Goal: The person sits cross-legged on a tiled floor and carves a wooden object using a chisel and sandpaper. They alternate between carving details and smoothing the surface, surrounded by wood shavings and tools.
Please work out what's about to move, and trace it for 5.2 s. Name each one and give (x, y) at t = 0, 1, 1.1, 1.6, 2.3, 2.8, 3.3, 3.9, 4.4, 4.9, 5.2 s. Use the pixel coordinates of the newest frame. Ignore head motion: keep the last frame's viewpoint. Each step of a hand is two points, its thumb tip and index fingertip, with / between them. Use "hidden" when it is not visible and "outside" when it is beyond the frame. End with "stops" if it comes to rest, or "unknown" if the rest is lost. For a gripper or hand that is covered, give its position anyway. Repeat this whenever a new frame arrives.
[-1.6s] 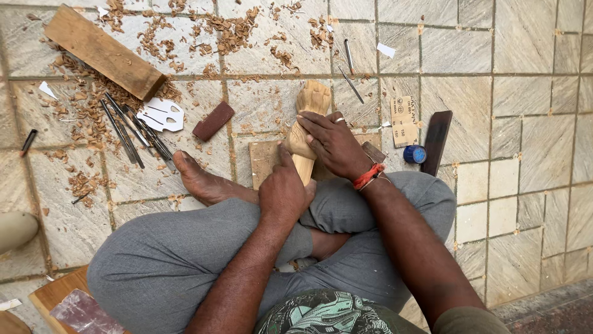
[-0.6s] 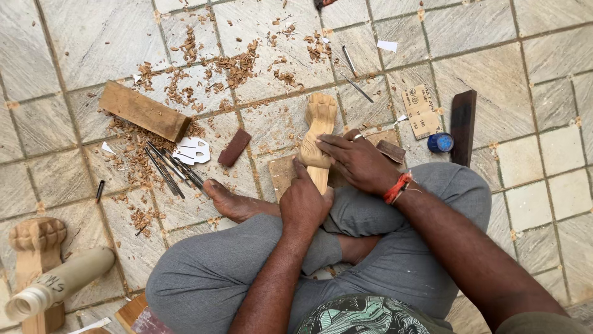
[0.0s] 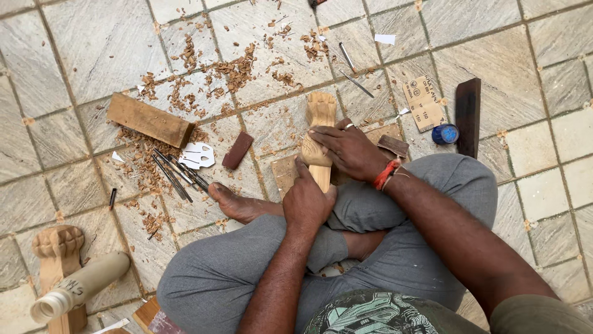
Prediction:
left hand: (334, 187)/(293, 157) (333, 189)/(292, 158) (332, 189)/(291, 157) (336, 188)/(293, 157) (335, 183)/(292, 156) (336, 184)/(292, 155) (333, 186)/(293, 155) (340, 186)/(298, 156) (330, 182)/(299, 154) (334, 183)/(301, 155) (341, 199)/(301, 155)
right hand: (326, 152)/(313, 134) (335, 156)/(324, 134) (336, 158)/(323, 135) (342, 148)/(326, 131) (332, 145)/(325, 135) (331, 147)/(321, 136) (336, 156)/(322, 137) (334, 152)/(319, 135) (325, 178)/(320, 147) (318, 171)/(311, 139) (322, 176)/(312, 145)

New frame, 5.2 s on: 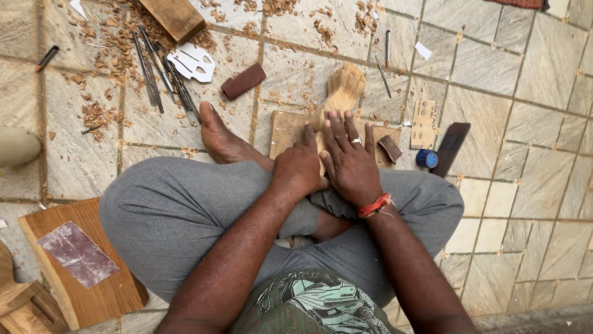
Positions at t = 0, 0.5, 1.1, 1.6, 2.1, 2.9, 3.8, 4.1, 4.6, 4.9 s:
carved wooden lion-paw furniture leg: (323, 115) (328, 104) (333, 102) (317, 116) (332, 108) (329, 120) (317, 117) (313, 121) (321, 119) (321, 115)
small folded piece of maroon sandpaper: hidden hidden (324, 113) (338, 121) (345, 110) (335, 105) (329, 109) (323, 102) (327, 104) (327, 98)
left hand: (325, 181)/(303, 125) (324, 183)/(302, 132) (326, 178)/(309, 137) (330, 173)/(289, 133) (337, 156)/(306, 112) (335, 164)/(310, 126) (326, 162)/(295, 119) (325, 163)/(293, 121) (327, 161)/(296, 120) (327, 159)/(297, 115)
right hand: (321, 152)/(326, 119) (319, 149)/(319, 116) (318, 124)/(335, 110) (342, 124)/(351, 116) (344, 111)/(351, 109) (338, 109)/(343, 106) (329, 116)/(333, 111) (325, 114)/(330, 110) (324, 108)/(331, 106) (324, 102)/(329, 99)

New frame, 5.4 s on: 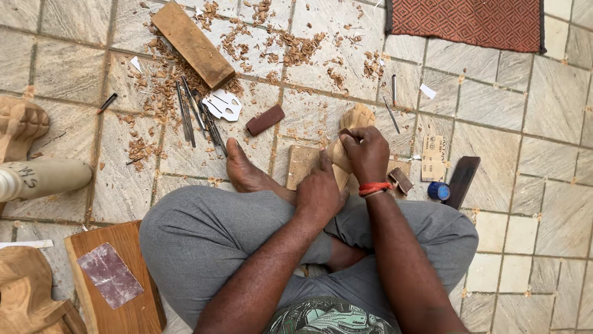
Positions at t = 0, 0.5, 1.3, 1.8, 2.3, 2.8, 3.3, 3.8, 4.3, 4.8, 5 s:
carved wooden lion-paw furniture leg: (340, 150) (340, 148) (343, 147) (344, 148) (343, 145) (317, 137) (324, 107) (310, 99) (303, 98) stops
small folded piece of maroon sandpaper: (346, 134) (348, 135) (349, 129) (355, 141) (356, 144) (362, 135) (349, 132) hidden hidden hidden hidden
left hand: (348, 191)/(320, 149) (346, 189)/(317, 147) (344, 191)/(317, 150) (344, 190)/(317, 149) (341, 191)/(314, 150) (303, 167)/(287, 133) (325, 108)/(297, 82) (304, 92)/(270, 72) (289, 91)/(253, 80) (287, 88)/(254, 81) (285, 91)/(250, 86)
right hand: (343, 135)/(349, 134) (346, 140)/(353, 139) (343, 135)/(345, 131) (345, 140)/(349, 138) (351, 145)/(356, 144) (359, 138)/(362, 137) (352, 135)/(351, 129) (358, 127)/(358, 118) (355, 136)/(348, 112) (354, 134)/(349, 107) (353, 124)/(354, 98)

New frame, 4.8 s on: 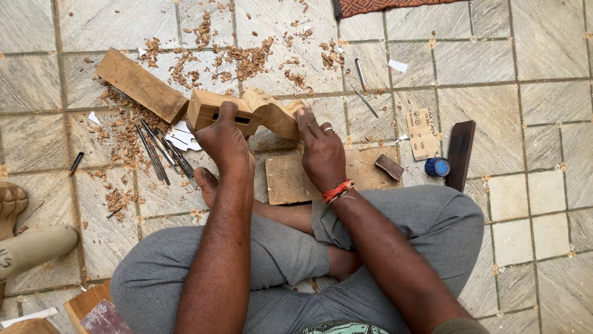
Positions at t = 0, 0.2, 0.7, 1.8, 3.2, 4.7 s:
carved wooden lion-paw furniture leg: (252, 110) (254, 110) (255, 109) (264, 120) (269, 129) (269, 118)
small folded piece of maroon sandpaper: hidden hidden (311, 119) hidden hidden (268, 171)
left hand: (229, 104)/(199, 103) (228, 107)/(196, 109) (232, 101)/(205, 92) (230, 83)/(228, 82) (232, 84)/(232, 80) (222, 87)/(232, 87)
right hand: (317, 132)/(303, 106) (313, 123)/(304, 96) (316, 125)/(318, 109) (301, 203)/(279, 180) stops

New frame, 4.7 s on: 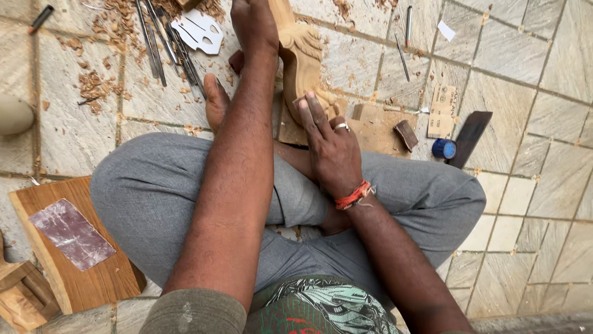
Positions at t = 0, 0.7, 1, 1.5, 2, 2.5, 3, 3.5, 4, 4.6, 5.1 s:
carved wooden lion-paw furniture leg: (300, 48) (302, 52) (313, 60) (319, 60) (324, 60) (324, 61) (323, 59) (323, 59) (320, 59) (318, 61) (308, 59)
small folded piece of maroon sandpaper: (299, 103) (299, 111) (349, 118) (339, 119) (330, 114) (322, 115) (328, 121) (330, 114) (321, 111) (324, 117) (327, 142)
left hand: outside outside outside/(297, 3) outside outside/(306, 2) outside/(307, 6) outside outside/(300, 7) outside/(300, 11) outside/(296, 4) outside
right hand: (323, 147)/(311, 115) (311, 139)/(306, 112) (363, 128)/(358, 111) (349, 121)/(350, 115) (330, 116)/(333, 113) (325, 116)/(324, 111) (321, 123)/(321, 120) (329, 116)/(329, 112) (325, 116)/(325, 111) (324, 119)/(323, 119) (324, 139)/(323, 136)

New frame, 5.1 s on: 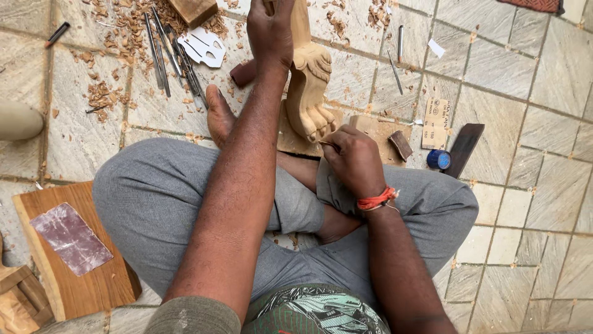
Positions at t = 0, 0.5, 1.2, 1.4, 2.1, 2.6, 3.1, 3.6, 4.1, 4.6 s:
carved wooden lion-paw furniture leg: (310, 63) (317, 58) (308, 56) (309, 56) (311, 57) (308, 67) (309, 67) (331, 67) stops
small folded piece of maroon sandpaper: (328, 144) (334, 112) (321, 107) (319, 106) (325, 94) (336, 105) (343, 97) (331, 96) (333, 75) (335, 80)
left hand: outside/(287, 1) (316, 36)/(288, 33) (302, 31)/(276, 31) (298, 36)/(272, 35) (301, 34)/(262, 36) (301, 26)/(275, 46) (343, 128)/(283, 92) (323, 129)/(300, 88) (327, 128)/(300, 99) (329, 129)/(300, 103)
right hand: (324, 141)/(324, 137) (331, 120)/(333, 119) (316, 110)/(324, 111) (314, 113)/(322, 115) (318, 101)/(323, 101) (339, 93)/(340, 90) (349, 97)/(347, 92) (322, 98)/(329, 102) (330, 82)/(338, 90) (331, 84)/(341, 94)

